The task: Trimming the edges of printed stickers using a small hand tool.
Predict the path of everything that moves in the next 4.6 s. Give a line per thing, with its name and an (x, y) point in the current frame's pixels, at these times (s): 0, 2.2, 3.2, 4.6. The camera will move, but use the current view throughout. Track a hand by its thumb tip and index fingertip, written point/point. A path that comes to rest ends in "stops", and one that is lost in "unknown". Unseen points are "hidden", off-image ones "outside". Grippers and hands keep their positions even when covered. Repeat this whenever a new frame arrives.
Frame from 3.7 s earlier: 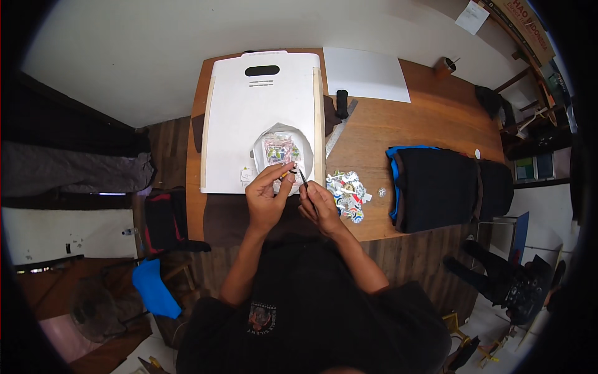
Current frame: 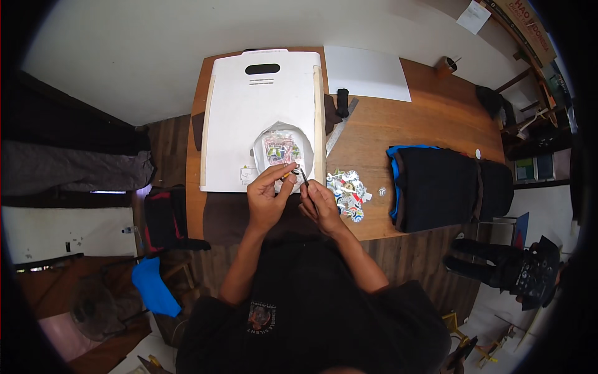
black thread snips: (306, 183) (307, 184) (316, 172) (301, 170)
small printed sticker: (296, 170) (297, 170) (288, 173) (267, 164)
left hand: (293, 178)/(295, 164) (293, 177)/(295, 164) (283, 181)/(283, 167) (264, 169)/(264, 156)
right hand: (308, 181)/(299, 195) (309, 181)/(300, 195) (289, 174)/(290, 171) (297, 158)/(290, 162)

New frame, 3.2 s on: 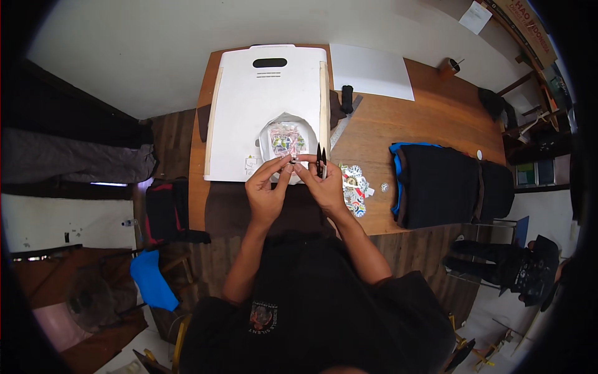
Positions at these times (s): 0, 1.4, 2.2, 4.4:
black thread snips: (321, 161) (306, 159) (275, 171) (277, 169)
small printed sticker: (293, 161) (273, 152) (265, 148) (268, 152)
left hand: (289, 169)/(289, 155) (269, 158)/(270, 144) (260, 156)/(263, 140) (264, 160)/(267, 144)
right hand: (295, 162)/(295, 159) (302, 148)/(295, 152) (279, 172)/(264, 177) (282, 171)/(268, 178)

